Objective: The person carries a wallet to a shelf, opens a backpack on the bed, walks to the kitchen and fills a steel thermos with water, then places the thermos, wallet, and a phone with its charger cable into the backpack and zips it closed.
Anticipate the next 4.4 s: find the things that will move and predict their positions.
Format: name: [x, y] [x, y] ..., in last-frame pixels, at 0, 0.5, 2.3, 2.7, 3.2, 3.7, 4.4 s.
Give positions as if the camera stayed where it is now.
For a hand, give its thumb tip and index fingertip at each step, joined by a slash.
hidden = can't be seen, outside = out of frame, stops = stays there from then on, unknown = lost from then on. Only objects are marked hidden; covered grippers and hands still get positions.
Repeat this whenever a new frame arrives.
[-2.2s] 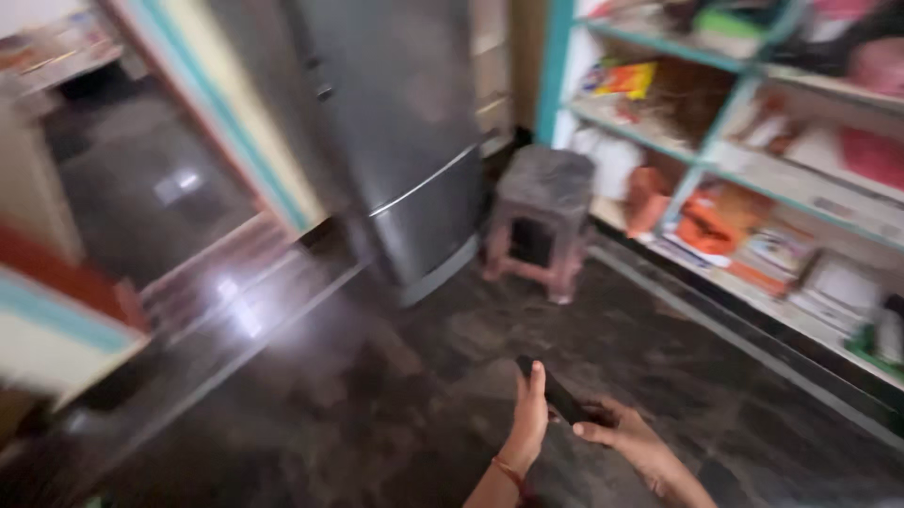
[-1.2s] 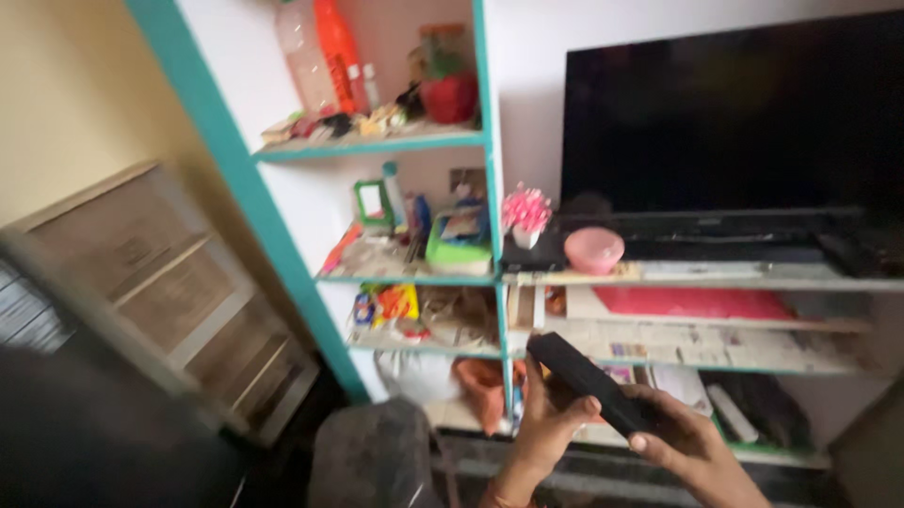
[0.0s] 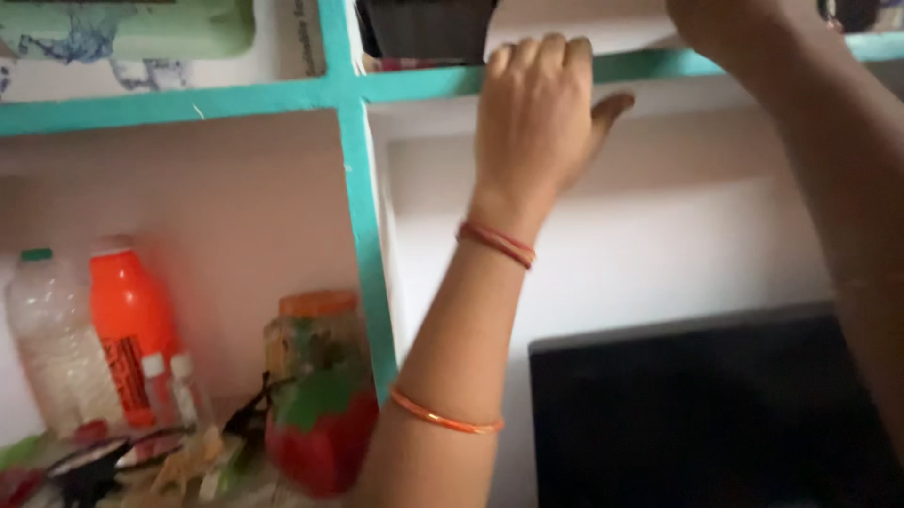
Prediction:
black wallet: [706, 103] [611, 12] [594, 24] hidden hidden hidden hidden
left hand: [640, 96]/[584, 49] [631, 74]/[587, 59] [626, 78]/[587, 56] [611, 95]/[578, 47] [663, 135]/[634, 99] outside unknown

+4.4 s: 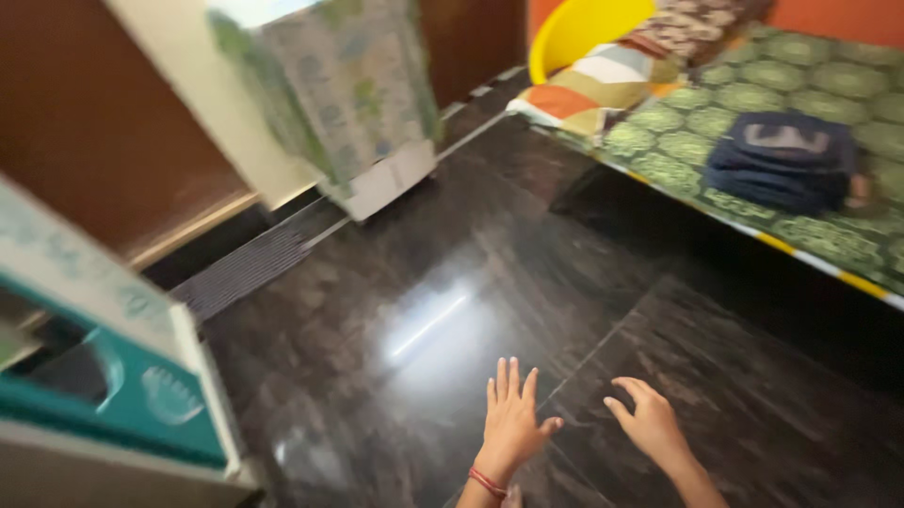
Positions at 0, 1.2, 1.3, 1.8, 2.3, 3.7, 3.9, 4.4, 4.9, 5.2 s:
steel thermos body: [859, 185] [859, 185] [859, 185] [859, 185] [859, 185] [899, 164] [903, 150] outside outside outside
steel thermos cap: hidden [862, 202] [862, 202] [862, 202] [862, 202] outside outside outside outside outside
left hand: [560, 424]/[530, 369] [729, 242]/[728, 210] [751, 230]/[748, 200] [789, 197]/[781, 178] [825, 184]/[824, 171] [836, 198]/[838, 183] [871, 190]/[887, 171] [895, 174]/outside outside outside
right hand: [610, 397]/[617, 379] [795, 244]/[806, 242] [820, 234]/[831, 233] [857, 224]/[870, 224] [846, 211]/[862, 215] [889, 199]/outside [895, 175]/outside [891, 173]/outside outside outside

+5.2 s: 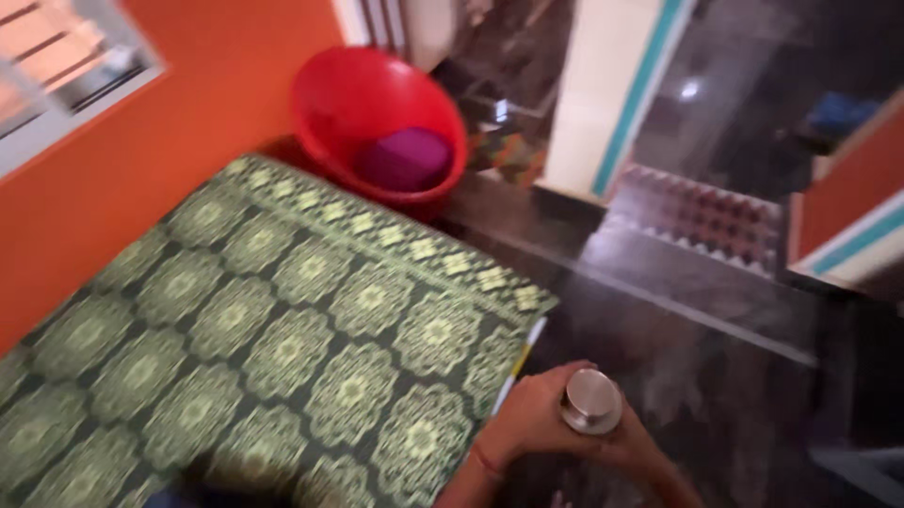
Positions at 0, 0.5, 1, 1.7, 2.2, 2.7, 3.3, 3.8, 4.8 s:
steel thermos body: [589, 415] [757, 292] [785, 151] [879, 31] outside outside outside outside outside
steel thermos cap: [592, 395] [738, 286] [770, 159] [866, 42] outside outside outside outside outside
left hand: [605, 447]/[594, 369] [763, 301]/[767, 247] [798, 154]/[792, 142] [893, 31]/[878, 26] outside outside outside outside outside
right hand: [577, 444]/[584, 382] [696, 347]/[717, 296] [730, 219]/[753, 185] [829, 95]/[855, 77] [836, 41]/[863, 28] [851, 2]/outside outside outside outside

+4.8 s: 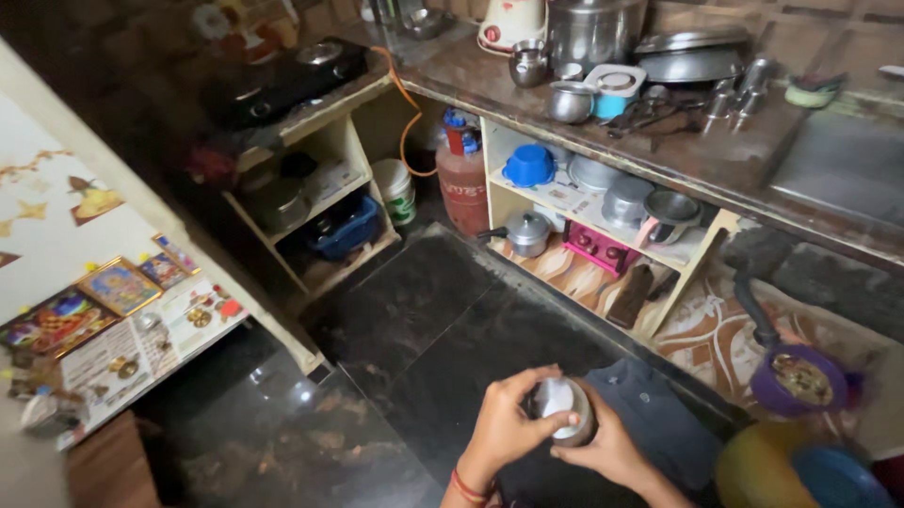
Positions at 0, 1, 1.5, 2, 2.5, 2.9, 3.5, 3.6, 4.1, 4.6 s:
steel thermos body: [568, 422] [491, 146] [477, 87] [487, 65] [521, 71] [531, 72] [540, 71] [541, 70] [543, 64] [561, 48]
steel thermos cap: [554, 398] [489, 127] [465, 48] [474, 19] [500, 62] [506, 70] [513, 73] stops
left hand: [575, 424]/[561, 376] [483, 121]/[476, 103] [464, 54]/[470, 42] [477, 17]/[472, 16] [497, 54]/[502, 61] [503, 62]/[509, 69] [508, 64]/[515, 73] stops
right hand: [556, 451]/[569, 383] [486, 172]/[496, 144] [475, 118]/[490, 92] [472, 69]/[499, 48] [508, 58]/[538, 50] [516, 60]/[544, 55] [520, 62]/[551, 55] [521, 62]/[551, 53] [521, 61]/[549, 51] [528, 59]/[549, 38]

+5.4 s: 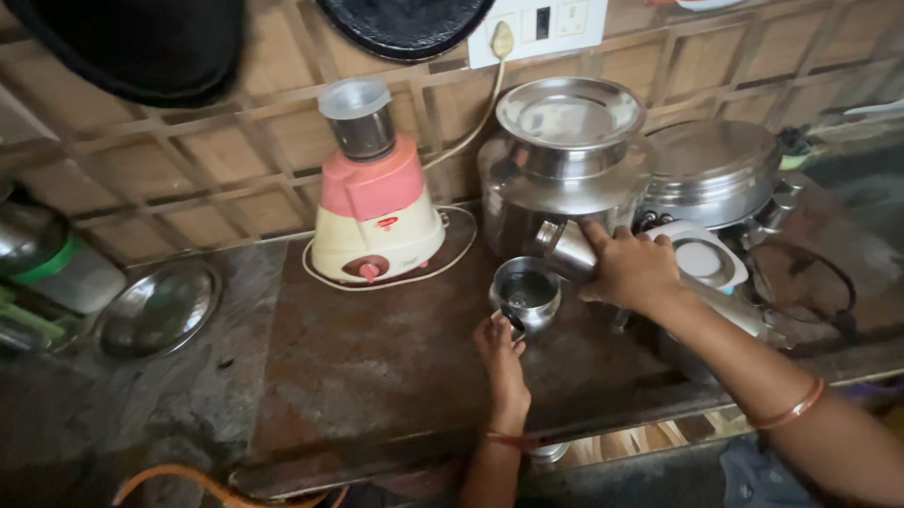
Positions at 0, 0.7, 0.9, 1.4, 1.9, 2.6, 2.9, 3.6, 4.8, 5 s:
steel thermos body: [653, 288] [768, 426] outside outside outside hidden hidden hidden hidden hidden
steel thermos cap: [513, 327] [710, 353] [877, 423] outside outside hidden hidden hidden hidden hidden
left hand: [500, 321]/[495, 316] [721, 360]/[709, 337] [900, 447]/[879, 396] outside outside unknown
right hand: [585, 300]/[588, 218] [747, 460]/[784, 376] outside outside outside unknown

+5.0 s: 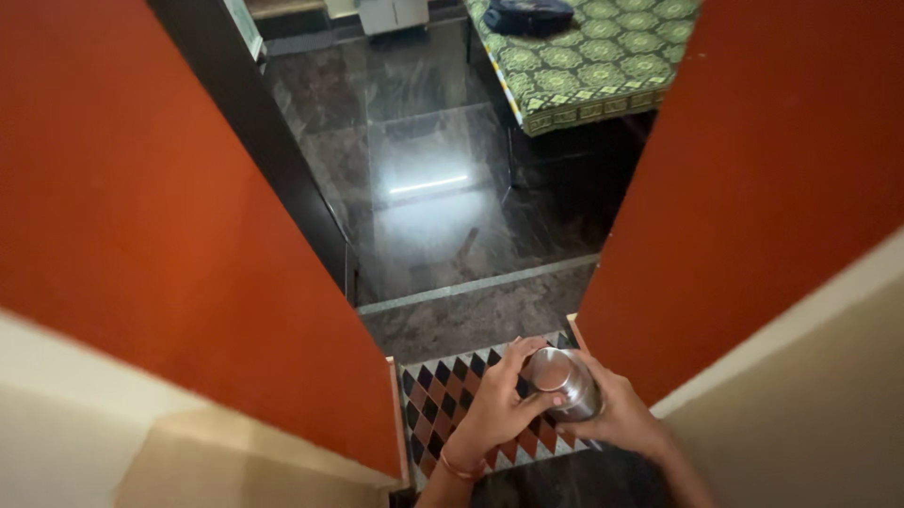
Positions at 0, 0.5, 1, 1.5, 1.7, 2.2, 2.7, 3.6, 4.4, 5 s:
steel thermos body: [571, 392] [491, 227] [454, 135] [430, 70] [421, 65] [410, 21] outside outside outside outside
steel thermos cap: [548, 370] [468, 220] [440, 132] [419, 69] [408, 63] [403, 21] outside outside outside outside
left hand: [564, 397]/[541, 337] [487, 212]/[459, 212] [446, 127]/[431, 119] [426, 57]/[412, 48] [418, 48]/[400, 55] [403, 11]/outside outside outside outside outside
right hand: [561, 431]/[566, 352] [491, 256]/[491, 205] [455, 163]/[455, 124] [433, 97]/[430, 70] [426, 84]/[420, 59] [411, 44]/[409, 25] [424, 15]/outside outside outside outside

